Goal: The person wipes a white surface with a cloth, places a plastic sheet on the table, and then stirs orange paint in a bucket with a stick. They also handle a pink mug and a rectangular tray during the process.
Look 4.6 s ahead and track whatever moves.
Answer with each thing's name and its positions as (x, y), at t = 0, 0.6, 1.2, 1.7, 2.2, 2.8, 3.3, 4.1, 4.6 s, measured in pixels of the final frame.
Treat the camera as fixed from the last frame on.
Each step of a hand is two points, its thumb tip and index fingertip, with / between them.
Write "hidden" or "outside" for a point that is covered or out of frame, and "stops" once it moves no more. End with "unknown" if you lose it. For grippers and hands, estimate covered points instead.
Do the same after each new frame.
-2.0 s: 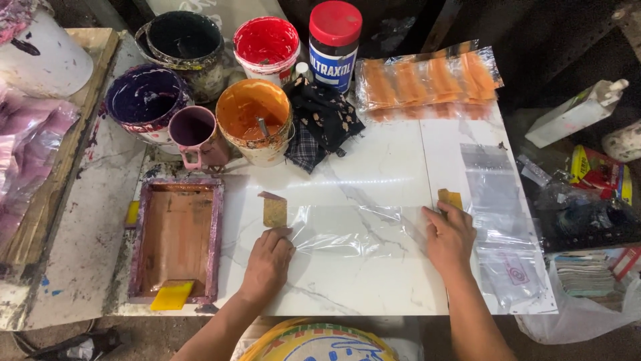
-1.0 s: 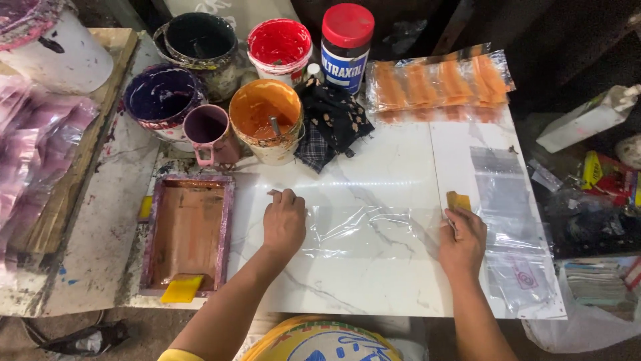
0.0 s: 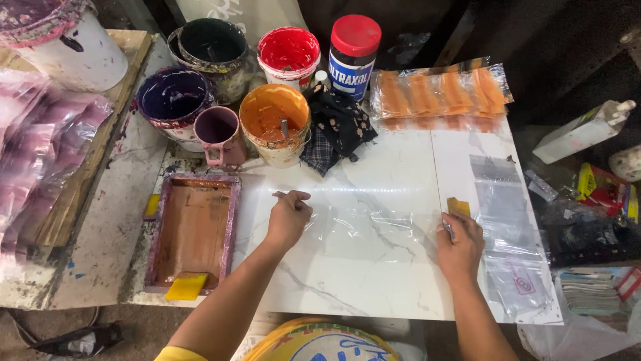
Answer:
clear plastic sheet: (375, 235) (376, 234) (371, 229) (374, 234) (367, 234) (364, 233) (363, 232) (361, 234) (367, 234)
left hand: (307, 211)/(306, 200) (311, 212)/(311, 210) (315, 213)/(314, 213) (310, 241)/(307, 233) (310, 232)/(306, 224) (307, 233)/(302, 220) (302, 234)/(300, 219) (291, 247)/(287, 225) (321, 252)/(307, 220)
right hand: (441, 227)/(442, 217) (440, 226)/(441, 216) (423, 216)/(419, 203) (439, 226)/(439, 217) (412, 246)/(418, 227) (411, 251)/(417, 236) (413, 251)/(416, 236) (436, 245)/(442, 233) (432, 252)/(436, 239)

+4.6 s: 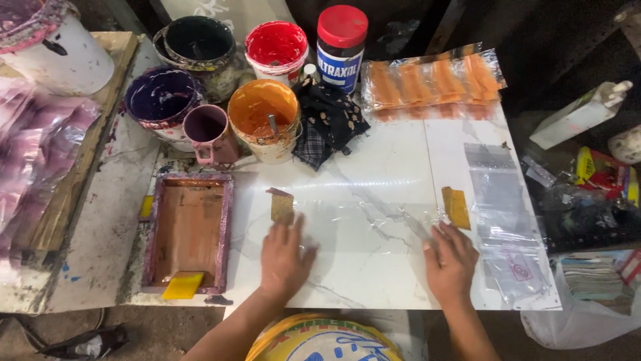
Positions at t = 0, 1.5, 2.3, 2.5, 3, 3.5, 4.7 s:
left hand: (317, 248)/(302, 216) (327, 237)/(307, 210) (324, 240)/(306, 213) (321, 239)/(304, 214) stops
right hand: (428, 243)/(432, 230) (417, 233)/(442, 212) (427, 255)/(438, 247) (426, 255)/(441, 241) stops

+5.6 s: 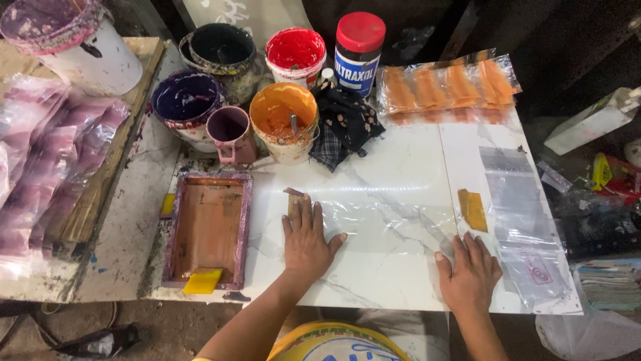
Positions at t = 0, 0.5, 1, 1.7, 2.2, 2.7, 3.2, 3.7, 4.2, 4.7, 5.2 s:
rectangular screen-printing frame: (209, 231) (209, 231) (209, 231) (209, 231) (209, 231) (209, 231) (209, 235) (208, 235) (238, 241) (350, 243) (431, 238)
yellow squeegee: (202, 281) (202, 281) (202, 281) (202, 281) (202, 281) (202, 281) (202, 281) (205, 286) (246, 294) (351, 297) (439, 290)
left hand: (343, 234)/(316, 205) (330, 240)/(312, 214) (331, 241)/(313, 213) (330, 251)/(317, 223) (307, 266)/(302, 251) (167, 245)/(155, 233) (164, 247)/(171, 241) (165, 247)/(174, 242) (197, 264)/(205, 259) (310, 259)/(313, 249) (394, 253)/(400, 253)
right hand: (440, 257)/(456, 240) (440, 256)/(457, 239) (440, 256)/(457, 239) (439, 257)/(456, 239) (368, 260)/(373, 238) (263, 266)/(259, 249) (249, 257)/(252, 236) (240, 269)/(247, 239) (278, 270)/(274, 242) (401, 285)/(389, 254) (483, 270)/(471, 250)

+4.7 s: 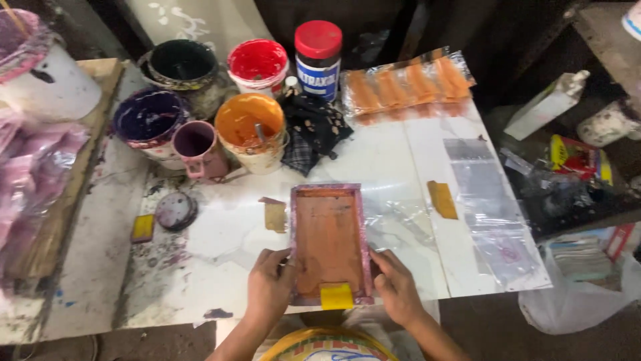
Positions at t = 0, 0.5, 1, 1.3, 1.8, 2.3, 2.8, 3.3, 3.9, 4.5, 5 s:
rectangular screen-printing frame: (330, 244) (407, 229) (420, 228) (406, 228) (419, 229) (426, 225) (416, 227) (425, 225) (424, 225) (425, 225) (405, 229)
yellow squeegee: (335, 297) (419, 279) (433, 278) (417, 279) (430, 279) (443, 274) (431, 279) (441, 274) (440, 273) (440, 275) (415, 283)
left hand: (291, 265)/(294, 254) (373, 248)/(378, 247) (384, 249)/(390, 242) (373, 249)/(374, 239) (382, 248)/(384, 240) (393, 247)/(398, 247) (380, 252)/(383, 244) (391, 248)/(397, 243) (393, 248)/(399, 239) (392, 249)/(397, 245) (371, 251)/(370, 234)
right hand: (381, 278)/(367, 250) (457, 254)/(445, 237) (470, 254)/(462, 237) (459, 260)/(447, 239) (478, 258)/(461, 239) (486, 253)/(471, 234) (472, 257)/(460, 234) (482, 255)/(468, 234) (479, 254)/(467, 235) (482, 258)/(470, 235) (437, 254)/(447, 241)

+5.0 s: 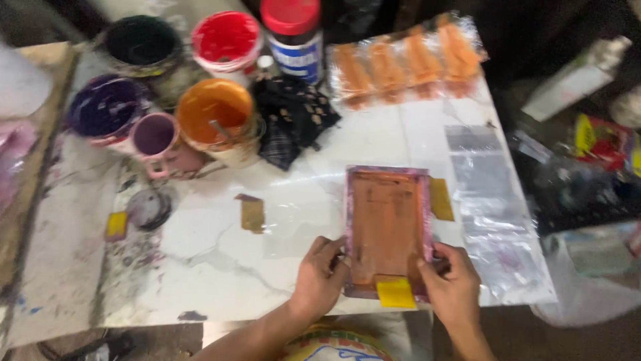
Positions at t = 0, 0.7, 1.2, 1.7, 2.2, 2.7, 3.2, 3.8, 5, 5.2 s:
clear plastic sheet: (330, 226) (329, 227) (329, 229) (318, 228) (313, 234) (313, 232) (309, 226) stops
rectangular screen-printing frame: (389, 233) (390, 234) (389, 235) (405, 227) (470, 214) (459, 225) (380, 228) (359, 230) (397, 225) (386, 227)
yellow squeegee: (396, 293) (403, 295) (401, 297) (415, 290) (472, 285) (463, 294) (391, 288) (370, 288) (407, 281) (399, 284)
left hand: (346, 261)/(348, 240) (272, 220)/(265, 215) (271, 225)/(260, 211) (243, 227)/(233, 213) (327, 260)/(322, 224) (385, 258)/(382, 222) (344, 256)/(340, 236) (323, 254)/(321, 235) (356, 248)/(356, 228) (348, 251)/(349, 234)
right hand: (422, 261)/(435, 246) (424, 262)/(431, 246) (425, 264)/(432, 248) (441, 258)/(450, 242) (501, 259)/(514, 244) (494, 265)/(505, 248) (422, 254)/(426, 237) (404, 257)/(405, 238) (446, 251)/(444, 238) (437, 252)/(434, 238)

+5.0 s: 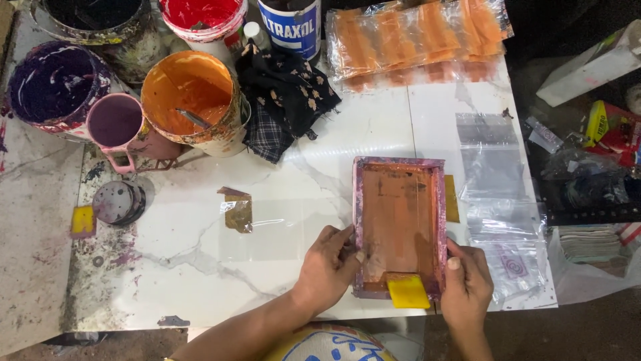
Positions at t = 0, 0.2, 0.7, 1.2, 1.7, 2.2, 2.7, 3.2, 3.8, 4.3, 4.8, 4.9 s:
rectangular screen-printing frame: (400, 229) (387, 230) (381, 229) (403, 228) (398, 215) (389, 184) (382, 205) (381, 186) (383, 216) (382, 226) stops
yellow squeegee: (408, 292) (398, 294) (392, 291) (412, 292) (406, 280) (401, 246) (393, 264) (391, 244) (392, 272) (392, 288) stops
left hand: (353, 255)/(354, 230) (345, 257)/(346, 236) (341, 255)/(339, 232) (357, 257)/(360, 239) (355, 240)/(352, 215) (346, 210)/(339, 192) (338, 227)/(333, 210) (334, 211)/(332, 193) (337, 238)/(334, 219) (336, 250)/(341, 232) stops
right hand: (451, 259)/(450, 243) (442, 261)/(438, 243) (438, 261)/(431, 241) (462, 260)/(454, 242) (461, 254)/(452, 233) (453, 208)/(437, 194) (443, 227)/(427, 213) (447, 205)/(427, 195) (452, 237)/(429, 222) (449, 260)/(432, 235) stops

